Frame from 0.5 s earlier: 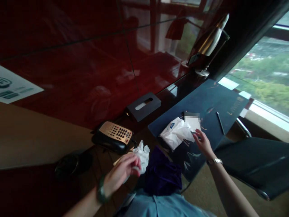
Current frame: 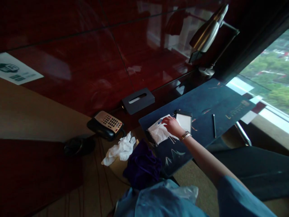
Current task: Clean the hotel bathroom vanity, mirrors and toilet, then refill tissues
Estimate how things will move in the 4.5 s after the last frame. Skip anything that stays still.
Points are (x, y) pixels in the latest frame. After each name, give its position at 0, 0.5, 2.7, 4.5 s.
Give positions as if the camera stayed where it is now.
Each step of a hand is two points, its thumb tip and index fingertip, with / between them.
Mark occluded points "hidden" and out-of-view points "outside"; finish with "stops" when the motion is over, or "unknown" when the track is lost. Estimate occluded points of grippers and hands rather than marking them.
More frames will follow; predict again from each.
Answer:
white soft tissue pack: (159, 131) (162, 132) (167, 138) (170, 146)
right hand: (165, 125)/(161, 124) (164, 129)/(161, 124) (169, 132)/(168, 135) unknown

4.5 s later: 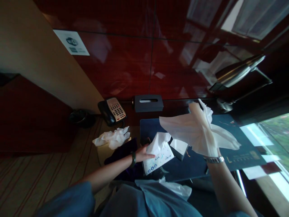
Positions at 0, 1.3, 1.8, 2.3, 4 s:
bunch of fresh white tissues: hidden hidden (141, 134) (126, 119) (146, 104)
left hand: (154, 154)/(153, 148) (71, 119)/(88, 117) (140, 130)/(141, 127) (122, 118)/(123, 116) (141, 104)/(137, 102)

